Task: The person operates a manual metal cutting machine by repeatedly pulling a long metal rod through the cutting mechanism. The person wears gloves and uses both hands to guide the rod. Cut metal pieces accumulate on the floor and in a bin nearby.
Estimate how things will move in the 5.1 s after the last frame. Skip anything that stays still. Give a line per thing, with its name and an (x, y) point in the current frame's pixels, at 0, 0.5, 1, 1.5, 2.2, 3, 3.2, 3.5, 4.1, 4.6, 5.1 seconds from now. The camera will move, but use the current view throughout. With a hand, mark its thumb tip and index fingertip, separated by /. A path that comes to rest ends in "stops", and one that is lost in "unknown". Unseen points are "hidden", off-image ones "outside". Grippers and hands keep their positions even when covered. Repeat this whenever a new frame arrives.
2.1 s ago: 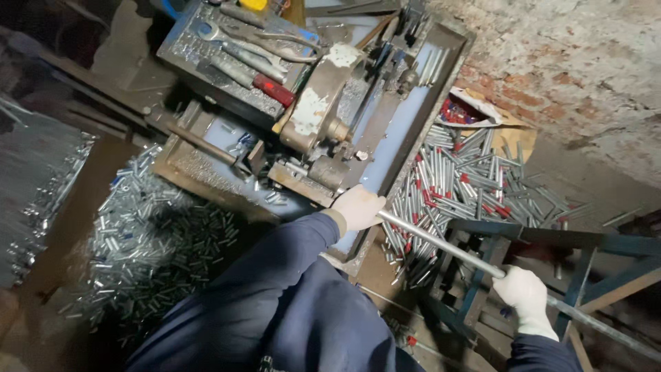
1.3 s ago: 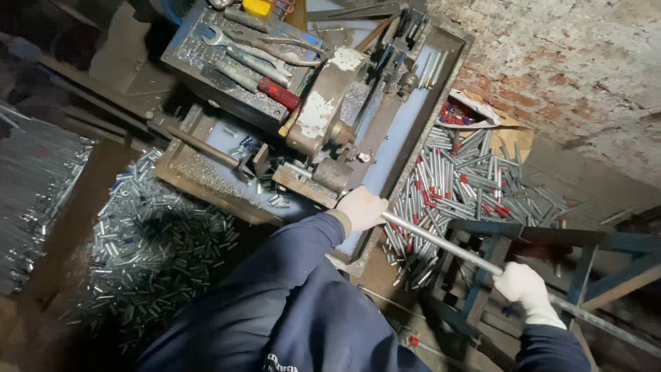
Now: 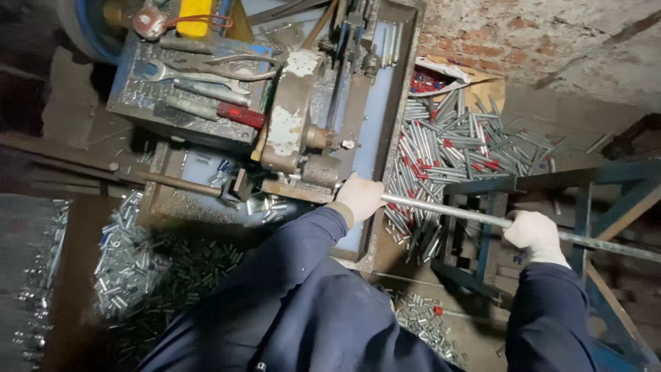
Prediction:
right hand: (508, 236)/(506, 226) (486, 230)/(499, 227) (491, 230)/(507, 229) (494, 223)/(507, 221) (508, 235)/(519, 238) (510, 235)/(516, 238) (509, 237)/(520, 236) (516, 235)/(527, 236) (512, 227)/(523, 229) (499, 226)/(509, 226) (498, 232)/(512, 230)

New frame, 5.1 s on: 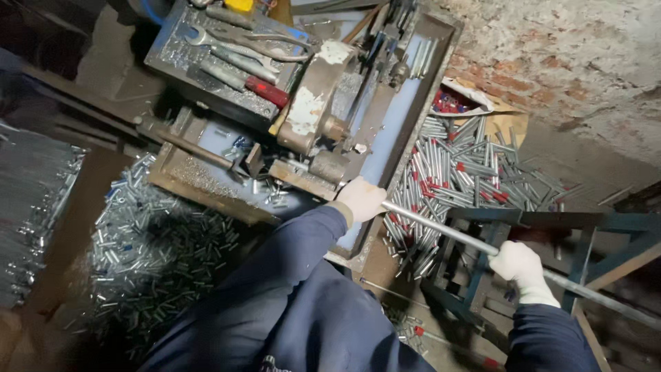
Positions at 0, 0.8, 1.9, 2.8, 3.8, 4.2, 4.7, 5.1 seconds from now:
right hand: (489, 258)/(503, 259) (510, 257)/(519, 245) (497, 261)/(503, 263) (496, 260)/(505, 260) (499, 253)/(509, 263) (505, 264)/(513, 265) (499, 251)/(508, 238) (481, 260)/(496, 261)

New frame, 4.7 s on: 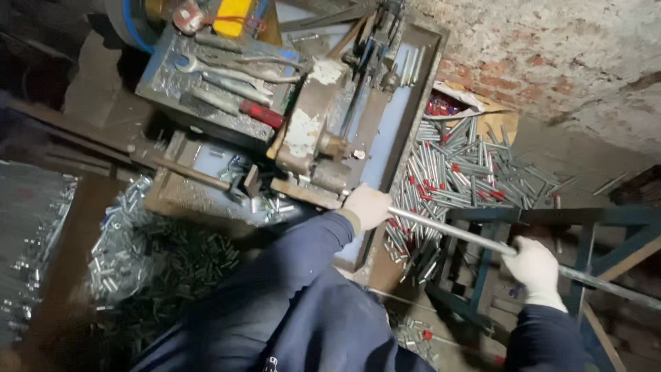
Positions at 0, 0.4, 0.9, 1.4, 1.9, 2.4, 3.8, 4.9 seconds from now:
long silver metal rod: (465, 236) (468, 251) (471, 246) (465, 233) (468, 248) (467, 247) (466, 236) (468, 236)
right hand: (505, 254)/(514, 240) (488, 264)/(503, 264) (497, 264)/(509, 264) (505, 255)/(511, 245) (524, 274)/(535, 276) (506, 266)/(517, 267) (497, 254)/(515, 256) (508, 257)/(512, 253)

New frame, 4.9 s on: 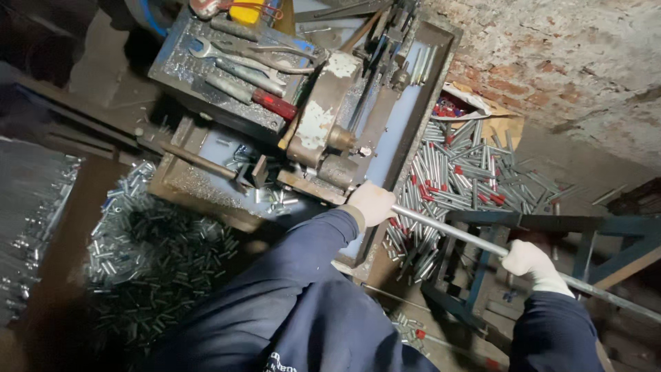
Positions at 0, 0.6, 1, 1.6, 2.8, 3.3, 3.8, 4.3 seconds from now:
right hand: (506, 260)/(509, 256) (518, 275)/(527, 278) (500, 267)/(510, 270) (498, 263)/(506, 268) (505, 256)/(514, 264) (486, 259)/(503, 255) (492, 266)/(507, 267) (499, 257)/(506, 255)

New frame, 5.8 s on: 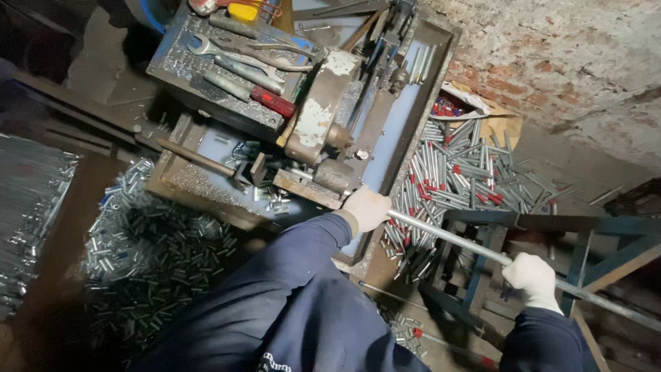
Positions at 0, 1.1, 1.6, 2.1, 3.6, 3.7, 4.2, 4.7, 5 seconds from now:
right hand: (508, 266)/(515, 271) (486, 268)/(496, 268) (496, 258)/(502, 260) (505, 260)/(512, 247) (505, 264)/(511, 269) (505, 265)/(514, 269) (498, 245)/(508, 259) (487, 269)/(498, 271) (493, 264)/(507, 264)

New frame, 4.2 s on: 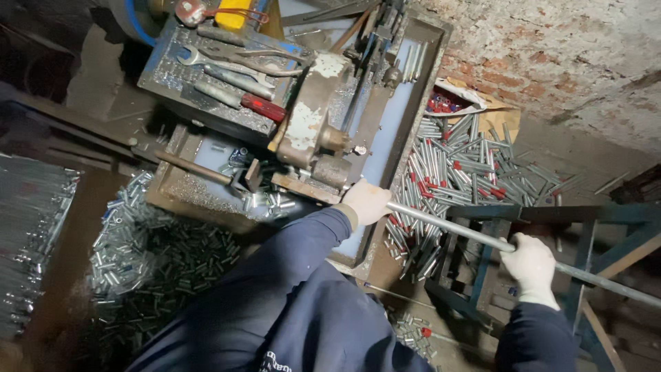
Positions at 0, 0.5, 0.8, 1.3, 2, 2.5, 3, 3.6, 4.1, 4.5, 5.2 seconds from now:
long silver metal rod: (465, 231) (469, 248) (472, 241) (468, 230) (466, 243) (468, 242) (469, 240) (464, 232) (468, 246) (468, 238) (469, 236)
left hand: (392, 210)/(383, 206) (387, 225)/(379, 217) (395, 218)/(386, 211) (395, 210)/(383, 202) (385, 219)/(378, 211) (387, 217)/(380, 211) (389, 217)/(381, 213) (393, 211)/(381, 206) (387, 222)/(379, 213) (393, 216)/(384, 208) (392, 214)/(379, 207)
right hand: (501, 239)/(513, 253) (492, 264)/(504, 266) (498, 259)/(513, 258) (497, 248)/(503, 246) (500, 260)/(513, 262) (499, 259)/(512, 261) (503, 259)/(513, 261) (502, 252)/(508, 246) (483, 254)/(497, 257) (492, 256)/(506, 254) (522, 259)/(530, 260)

